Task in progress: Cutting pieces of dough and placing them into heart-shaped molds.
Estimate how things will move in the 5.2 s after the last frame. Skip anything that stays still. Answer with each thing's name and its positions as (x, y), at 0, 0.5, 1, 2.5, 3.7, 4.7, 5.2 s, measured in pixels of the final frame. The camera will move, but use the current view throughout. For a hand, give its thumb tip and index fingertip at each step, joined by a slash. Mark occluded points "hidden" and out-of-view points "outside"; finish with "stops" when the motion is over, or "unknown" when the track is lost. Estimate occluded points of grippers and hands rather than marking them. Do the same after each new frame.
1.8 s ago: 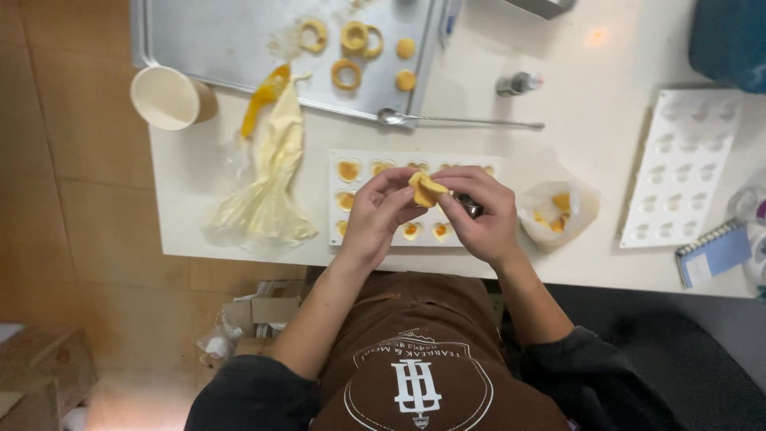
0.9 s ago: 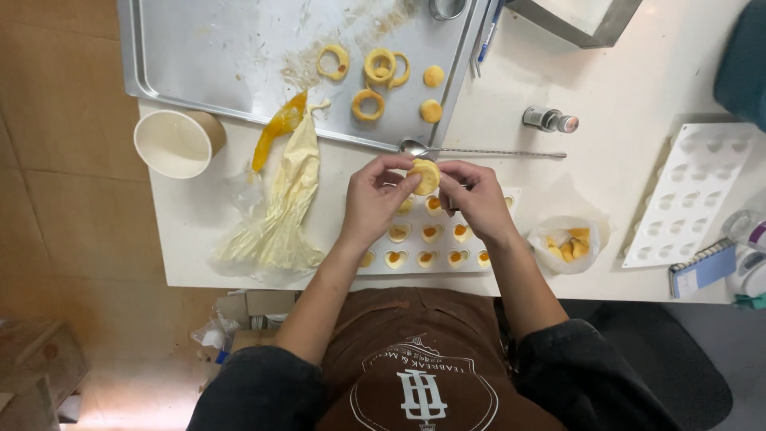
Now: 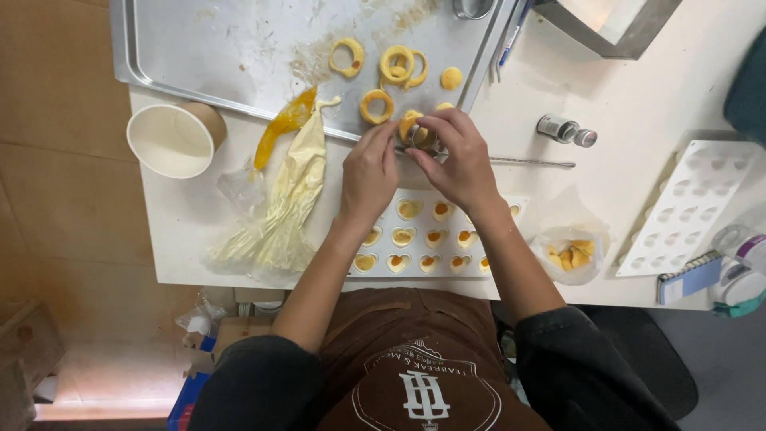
small metal ring cutter: (420, 135) hidden hidden (422, 125) hidden (405, 121) (405, 121)
round yellow dough slice: (409, 125) (409, 125) (409, 125) (386, 108) (404, 110) (408, 111) (411, 112)
left hand: (389, 143)/(398, 122) (356, 160)/(358, 138) (343, 162)/(346, 143) (382, 104)/(376, 89) (407, 115)/(397, 89) (342, 114)/(345, 85) (368, 134)/(372, 105)
right hand: (410, 152)/(417, 121) (396, 71)/(436, 24) (418, 87)/(459, 41) (415, 138)/(432, 131) (408, 133)/(419, 122) (374, 81)/(391, 69) (405, 138)/(427, 120)

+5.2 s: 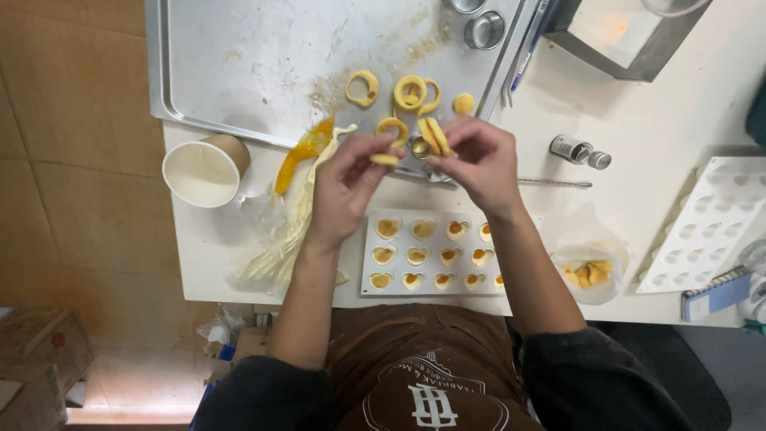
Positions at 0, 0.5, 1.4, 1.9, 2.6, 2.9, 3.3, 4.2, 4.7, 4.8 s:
small metal ring cutter: (420, 147) (420, 147) (420, 147) (420, 147) (420, 147) (420, 147) (420, 147) (416, 152) (465, 134) (473, 128)
round yellow dough slice: (429, 136) (454, 181) (370, 140) (369, 87) stops
round golden dough slice: (439, 135) (471, 183) (462, 128) (406, 91) stops
stack of pale dough rounds: hidden hidden hidden hidden hidden hidden hidden (379, 189) (421, 148) (422, 148)
plastic bag of dough slices: (589, 269) (589, 269) (589, 269) (589, 269) (623, 290) (625, 285) (573, 286) (578, 278) stops
left hand: (389, 163)/(393, 136) (420, 208)/(420, 183) (369, 142)/(362, 138) (386, 165)/(393, 136) (565, 285)/(586, 284) (585, 285)/(579, 293) (561, 294)/(561, 298) (391, 204)/(371, 167) (417, 162)/(420, 129) (414, 165)/(428, 123)
right hand: (423, 165)/(446, 148) (448, 214)/(481, 196) (469, 127)/(468, 124) (528, 140)/(533, 125) (621, 292)/(652, 284) (626, 315)/(642, 301) (587, 211)/(595, 200) (419, 180)/(422, 151) (461, 145)/(468, 154) (470, 139)/(473, 146)

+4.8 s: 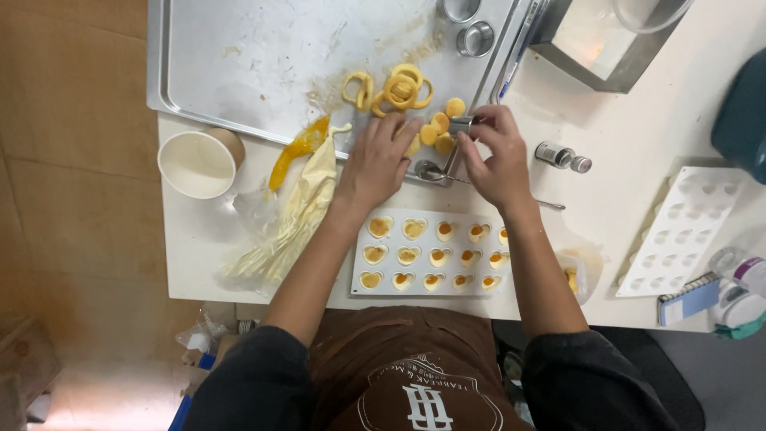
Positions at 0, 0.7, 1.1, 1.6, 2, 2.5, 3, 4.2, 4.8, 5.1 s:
small metal ring cutter: (461, 125) (404, 151) (404, 147) (399, 148) (408, 149) hidden hidden (429, 187) (432, 154) (450, 107)
stack of pale dough rounds: (413, 145) (399, 142) (395, 142) (394, 139) (401, 137) (391, 134) (381, 130) (420, 178) (417, 149) (394, 145)
left hand: (405, 162)/(418, 120) (391, 172)/(391, 130) (398, 169)/(391, 134) (401, 167)/(393, 125) (403, 168)/(405, 134) (385, 162)/(384, 139) (360, 169)/(365, 146) (420, 188)/(416, 174) (424, 168)/(416, 138) (397, 163)/(393, 132)
right hand: (459, 133)/(462, 139) (401, 166)/(398, 137) (395, 162)/(397, 132) (388, 163)/(394, 130) (410, 159)/(406, 129) (400, 89)/(435, 52) (395, 84)/(426, 43) (421, 196)/(438, 190) (439, 156)/(426, 160) (448, 116)/(459, 115)

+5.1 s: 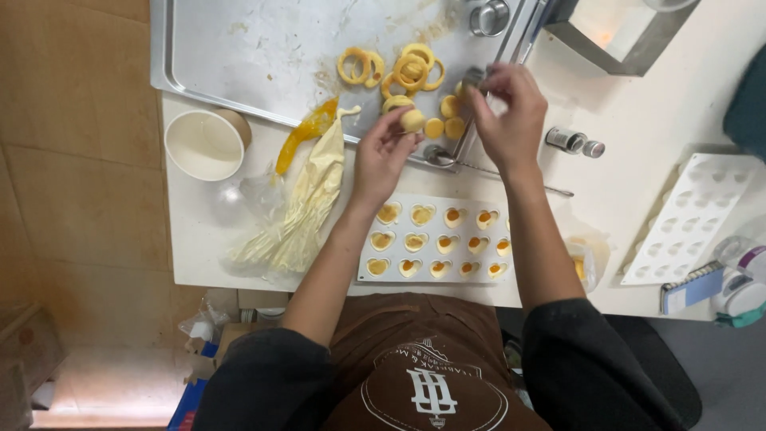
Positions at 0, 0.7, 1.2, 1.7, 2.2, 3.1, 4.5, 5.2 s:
stack of pale dough rounds: (412, 121) (441, 232) (449, 323) (445, 346) (414, 330) (391, 321) (386, 284) (402, 274)
small dough disc: hidden hidden hidden hidden hidden hidden (418, 278) (450, 247)
left hand: (414, 139)/(411, 108) (432, 260)/(431, 223) (446, 344)/(444, 315) (432, 358)/(444, 333) (419, 354)/(411, 319) (392, 338)/(390, 312) (385, 289)/(389, 273) (403, 280)/(402, 274)
right hand: (469, 91)/(481, 89) (430, 250)/(444, 221) (446, 336)/(456, 313) (451, 355)/(457, 334) (416, 347)/(424, 328) (396, 333)/(398, 321) (424, 278)/(421, 269) (454, 247)/(455, 243)

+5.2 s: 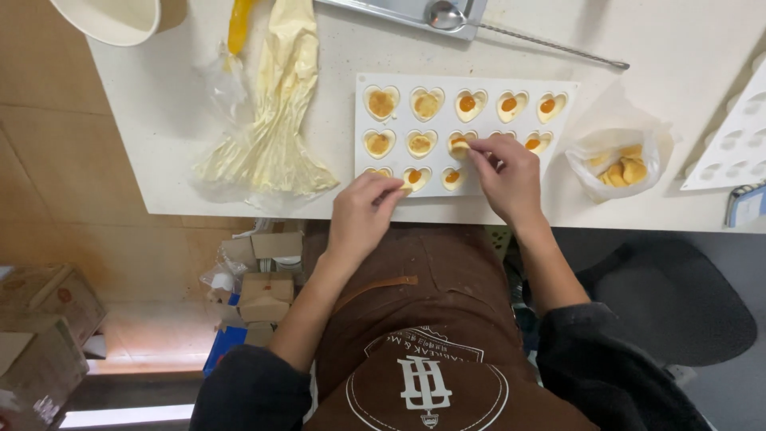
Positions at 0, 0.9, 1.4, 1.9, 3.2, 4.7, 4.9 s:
stack of pale dough rounds: (405, 187) (415, 177) (418, 173) (411, 172) stops
small golden dough disc: hidden hidden hidden outside outside outside (574, 42)
small golden dough disc: outside outside outside outside (452, 84) (470, 89) (470, 89)
left hand: (405, 192)/(403, 183) (407, 177)/(400, 186) (414, 178)/(410, 181) outside (450, 91)/(446, 73) (502, 21)/(503, 6) (539, 62)/(548, 45)
right hand: (468, 150)/(468, 143) (489, 139)/(490, 138) (490, 50)/(489, 52) outside (484, 86)/(484, 75) (540, 75)/(546, 61) (542, 74)/(547, 52)

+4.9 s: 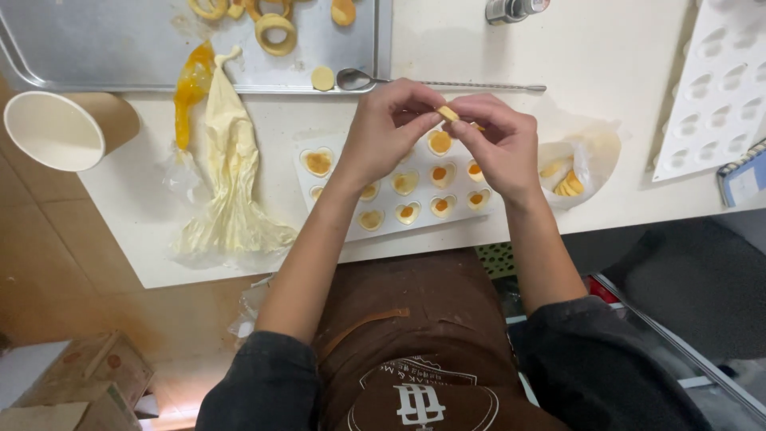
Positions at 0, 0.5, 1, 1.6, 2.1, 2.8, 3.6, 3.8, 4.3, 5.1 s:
small golden dough disc: (448, 114) (469, 123) (479, 131) stops
small golden dough disc: (342, 12) (342, 12) (352, 27) (442, 175) stops
left hand: (442, 121)/(445, 107) (392, 79)/(395, 70) (347, 40)/(351, 24) (435, 180)/(433, 178) (428, 177)/(425, 172) (354, 0)/outside (449, 164)/(450, 143) (416, 155)/(413, 136) (322, 148)/(317, 132) (327, 164)/(326, 154)
right hand: (451, 129)/(450, 110) (479, 123)/(478, 108) (493, 135)/(492, 128) (480, 134)/(483, 127) (478, 137)/(481, 132) (492, 139)/(490, 124) (476, 178)/(481, 168) (473, 169)/(478, 160) (546, 186)/(544, 186) (551, 184)/(557, 179)

